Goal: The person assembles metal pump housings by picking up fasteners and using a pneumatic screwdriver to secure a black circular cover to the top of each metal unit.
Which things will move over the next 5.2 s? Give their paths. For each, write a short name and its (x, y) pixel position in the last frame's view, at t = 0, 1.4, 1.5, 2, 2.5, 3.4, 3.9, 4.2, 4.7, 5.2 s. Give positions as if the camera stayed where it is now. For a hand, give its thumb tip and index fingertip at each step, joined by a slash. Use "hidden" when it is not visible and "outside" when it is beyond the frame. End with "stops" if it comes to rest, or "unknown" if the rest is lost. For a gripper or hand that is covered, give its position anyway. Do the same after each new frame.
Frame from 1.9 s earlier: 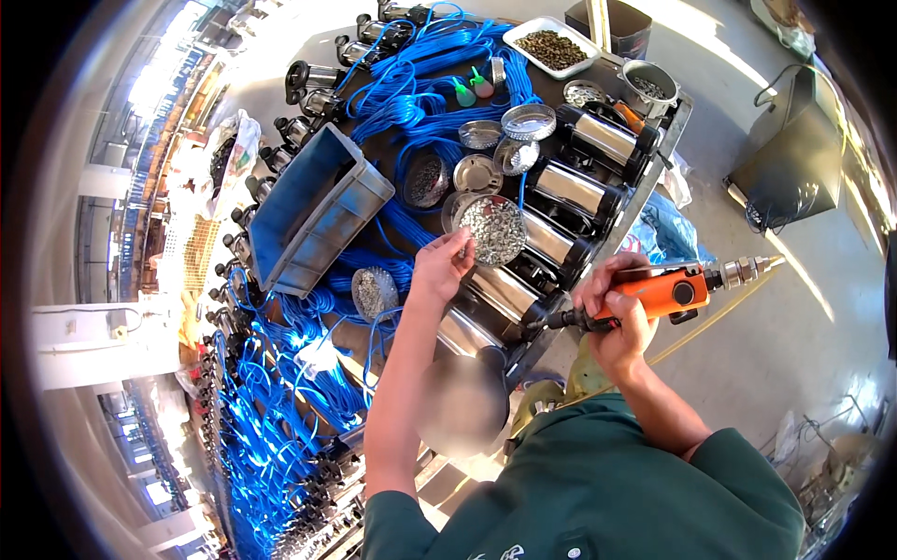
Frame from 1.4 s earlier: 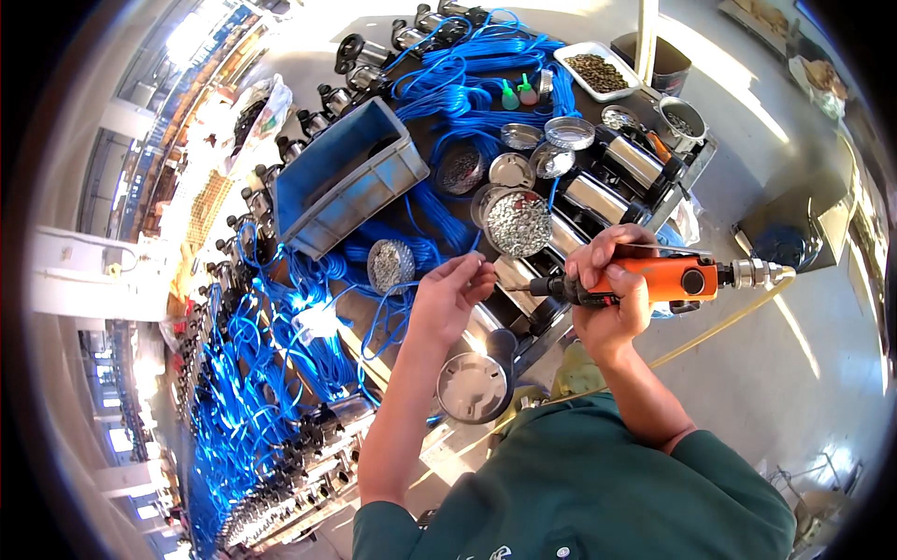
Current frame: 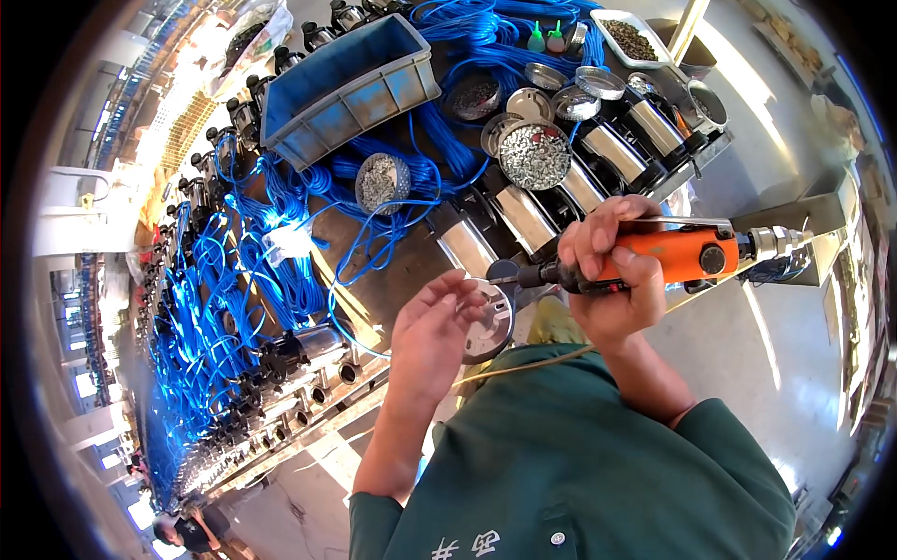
orange pneumatic screwdriver: (673, 256) (616, 266) (611, 264) (562, 276) (589, 266) (589, 274) (522, 258) (511, 265) (507, 285) (543, 279)
left hand: (450, 289)/(463, 274) (485, 322)/(481, 301) (458, 321)/(439, 300) (463, 339)/(441, 313) (391, 333)/(399, 317) (428, 310)/(445, 307) (441, 293)/(448, 286) (451, 234)/(453, 228) (532, 169)/(529, 164) (533, 172)/(533, 163)
right hand: (625, 256)/(626, 210) (562, 278)/(568, 245) (557, 279)/(562, 245) (514, 294)/(509, 268) (535, 285)/(541, 233) (533, 288)/(542, 236) (474, 272)/(472, 243) (456, 279)/(446, 251) (454, 301)/(448, 262) (457, 290)/(448, 252)

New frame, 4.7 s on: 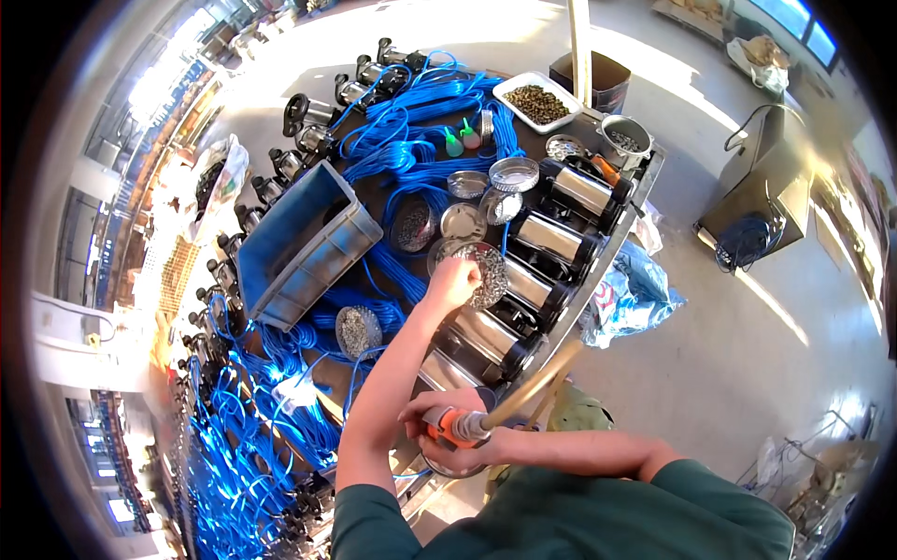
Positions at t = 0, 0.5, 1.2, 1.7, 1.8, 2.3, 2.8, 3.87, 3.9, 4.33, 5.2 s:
orange pneumatic screwdriver: (454, 426) (475, 417) (516, 400) (497, 415) (499, 417) (507, 431) (542, 408) (473, 332) stops
steel pump with metal base plate: (454, 451) (454, 451) (454, 451) (454, 451) (454, 451) (450, 444) (453, 446) (364, 464) (364, 464) (355, 463) (351, 459)
wide metal bowl of fasteners: (476, 274) (476, 274) (476, 274) (476, 274) (476, 274) (476, 274) (476, 274) (476, 274) (476, 274) (476, 274) (486, 248)
small metal bowl of screws: (359, 332) (359, 332) (359, 332) (359, 332) (359, 332) (359, 332) (359, 332) (359, 332) (359, 332) (359, 332) (341, 318)
left hand: (480, 283)/(475, 278) (481, 286)/(479, 276) (388, 409)/(396, 400) (397, 454)/(409, 442) (408, 454)/(421, 447) (472, 472)/(445, 445) (487, 463)/(448, 436) (446, 521)/(388, 530) (444, 520)/(401, 525) (412, 483)/(409, 481) (369, 319)/(318, 308)
right hand: (420, 444)/(405, 418) (420, 435)/(404, 411) (448, 421)/(445, 390) (449, 443)/(435, 405) (456, 445)/(441, 408) (469, 454)/(456, 443) (481, 426)/(471, 401) (368, 451)/(367, 446) (365, 459)/(362, 445) (376, 473)/(349, 440) (509, 230)/(511, 216)

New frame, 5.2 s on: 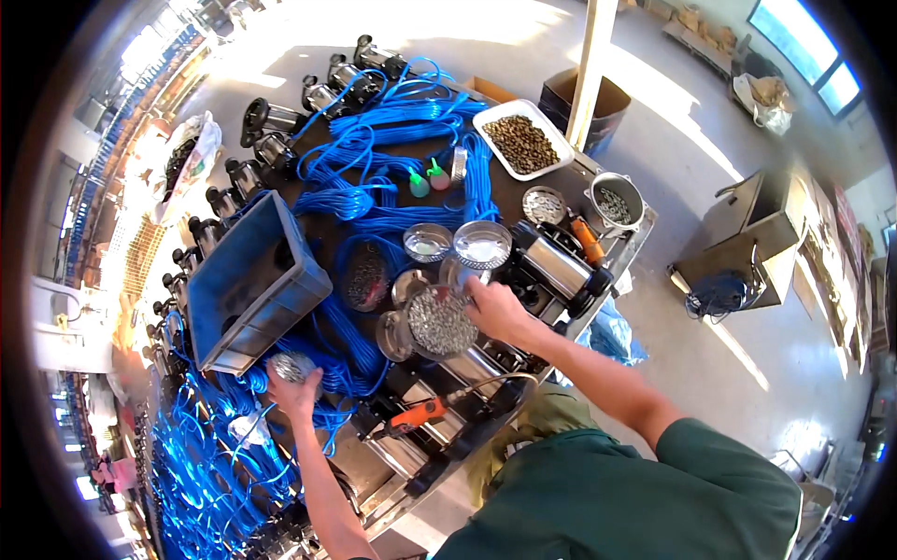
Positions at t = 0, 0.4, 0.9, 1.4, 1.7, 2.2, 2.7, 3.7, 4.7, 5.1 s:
steel pump with white impeller: (397, 448) (397, 448) (397, 448) (397, 448) (397, 448) (389, 445) (387, 506) (438, 488) stops
black circular cover: hidden hidden hidden hidden hidden hidden hidden hidden (402, 535) (384, 541)
wide metal bowl of fasteners: (442, 322) (434, 237) (459, 271) (394, 223) (396, 223) (384, 226) stops
small metal bowl of screws: (292, 370) (356, 356) (368, 371) (335, 316) (338, 314) (331, 326) stops
left hand: (319, 375)/(268, 360) (388, 378)/(330, 332) (403, 388)/(341, 350) (360, 325)/(313, 311) (362, 317)/(312, 310) (349, 447)/(345, 447) (356, 450)/(376, 441) (391, 418)/(389, 420) (387, 556)/(392, 540) outside/(375, 544)
right hand: (469, 307)/(473, 290) (464, 234)/(471, 218) (492, 260)/(490, 250) (409, 205)/(407, 195) (407, 198)/(413, 188) (429, 481)/(396, 457) (387, 509)/(384, 497) (469, 461)/(470, 440) (433, 406)/(431, 410) (410, 418)/(407, 415)

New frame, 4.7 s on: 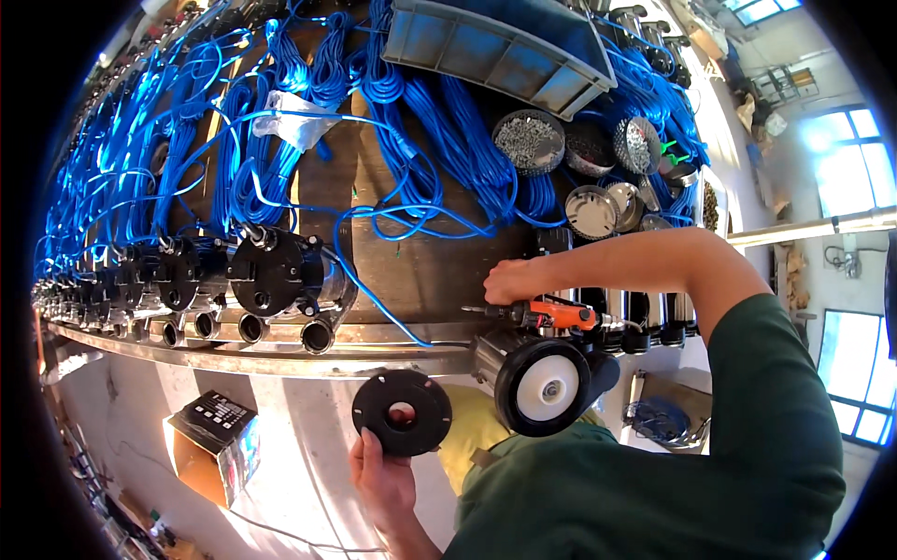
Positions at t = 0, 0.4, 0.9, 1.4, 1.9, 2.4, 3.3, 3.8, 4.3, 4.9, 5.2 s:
orange pneumatic screwdriver: (563, 315) (563, 315) (563, 315) (563, 315) (563, 315) (553, 313) (677, 352) (684, 368) (738, 368) (769, 403) (768, 412)
black circular cover: (401, 413) (404, 412) (488, 412) (537, 388) (547, 387) stops
small bunch of silver screws: hidden hidden hidden hidden hidden hidden hidden (488, 138) (526, 190) (622, 354) (625, 373)
left hand: (357, 432)/(378, 412) (370, 446)/(383, 409) (436, 455)/(473, 402) (552, 429)/(555, 402) (546, 430)/(571, 381) (521, 314)/(512, 286) (515, 150)/(519, 138) (489, 125)/(495, 128) (513, 131)/(516, 132) (616, 339)/(622, 334) (615, 369)/(620, 367)
right hand: (517, 295)/(510, 297) (508, 286)/(503, 281) (651, 145)/(656, 149) (624, 285)/(620, 277) (613, 311)/(611, 301) (596, 309)/(594, 300) (712, 339)/(706, 328) (714, 356)/(712, 341) (740, 354)/(759, 318) (771, 404)/(798, 353) (766, 415)/(795, 369)

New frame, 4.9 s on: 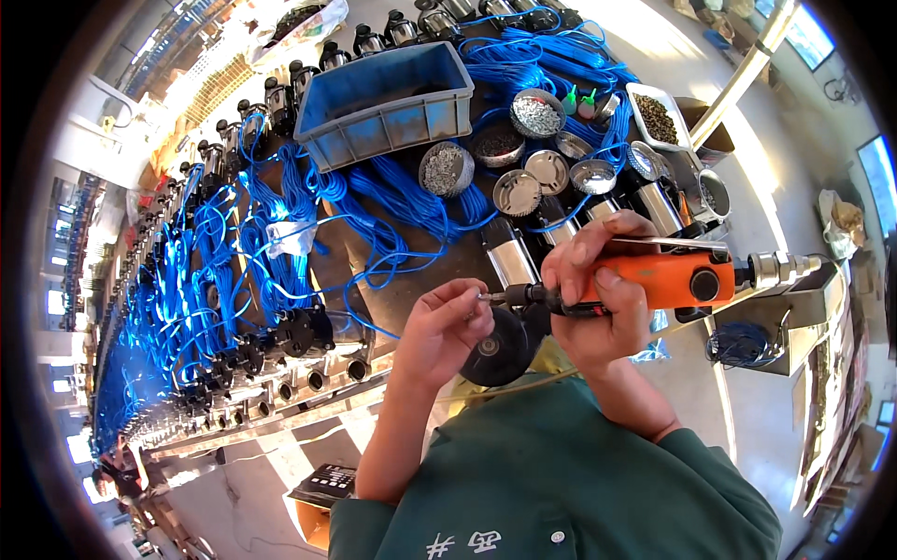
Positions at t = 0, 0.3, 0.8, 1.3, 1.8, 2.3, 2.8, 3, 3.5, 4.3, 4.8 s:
orange pneumatic screwdriver: (662, 277) (655, 288) (580, 277) (549, 278) (575, 315) (568, 356) (584, 350) (593, 348) (589, 379) (556, 386) (577, 363)
black circular cover: (493, 349) (493, 349) (484, 346) (487, 345) (479, 347) (479, 347) (479, 347) (479, 347) (479, 347) (472, 351) (452, 360)
small bunch of silver screws: (484, 297) (487, 310) hidden hidden hidden (445, 370) (460, 369) (465, 377) hidden hidden (424, 367)
left hand: (465, 289)/(478, 283) (469, 310)/(484, 307) (493, 375)/(447, 310) (503, 382)/(457, 320) (436, 355)/(431, 338) (425, 362)/(444, 354) (441, 366)/(459, 357) (447, 373)/(467, 369) (489, 394)/(490, 380) (471, 358)/(465, 371) (414, 350)/(426, 336)
right hand: (611, 279)/(613, 212) (597, 292)/(604, 231) (526, 286)/(521, 247) (486, 294)/(480, 271) (500, 319)/(494, 273) (484, 371)/(487, 330) (508, 365)/(512, 326) (524, 370)/(525, 329) (520, 384)/(527, 358) (488, 387)/(476, 361) (498, 364)/(494, 324)

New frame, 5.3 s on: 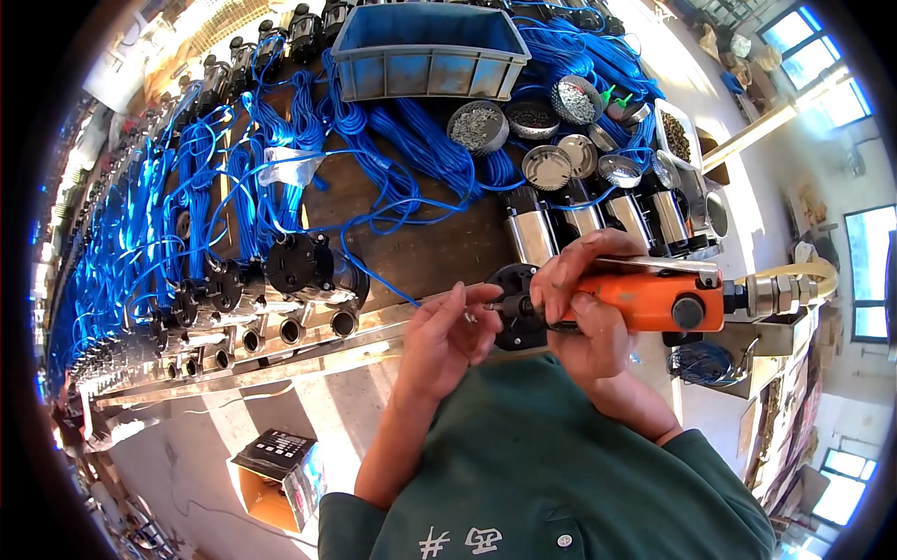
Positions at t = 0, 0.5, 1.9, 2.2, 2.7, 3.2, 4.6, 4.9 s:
orange pneumatic screwdriver: (648, 300) (634, 296) (606, 258) (580, 255) (589, 261) (701, 327) (653, 352) (631, 354)
left hand: (458, 288)/(494, 290) (455, 278)/(502, 286) (490, 301)/(483, 299) (502, 311)/(483, 309) (475, 294)/(478, 289) (485, 291)/(481, 297) (477, 300)/(467, 283) (492, 311)/(478, 301)
right hand: (573, 296)/(590, 243) (556, 288)/(582, 247) (551, 254)/(554, 209) (521, 256)/(519, 222) (527, 253)/(529, 208) (642, 323)/(663, 253) (606, 335)/(624, 304) (578, 332)/(592, 312)

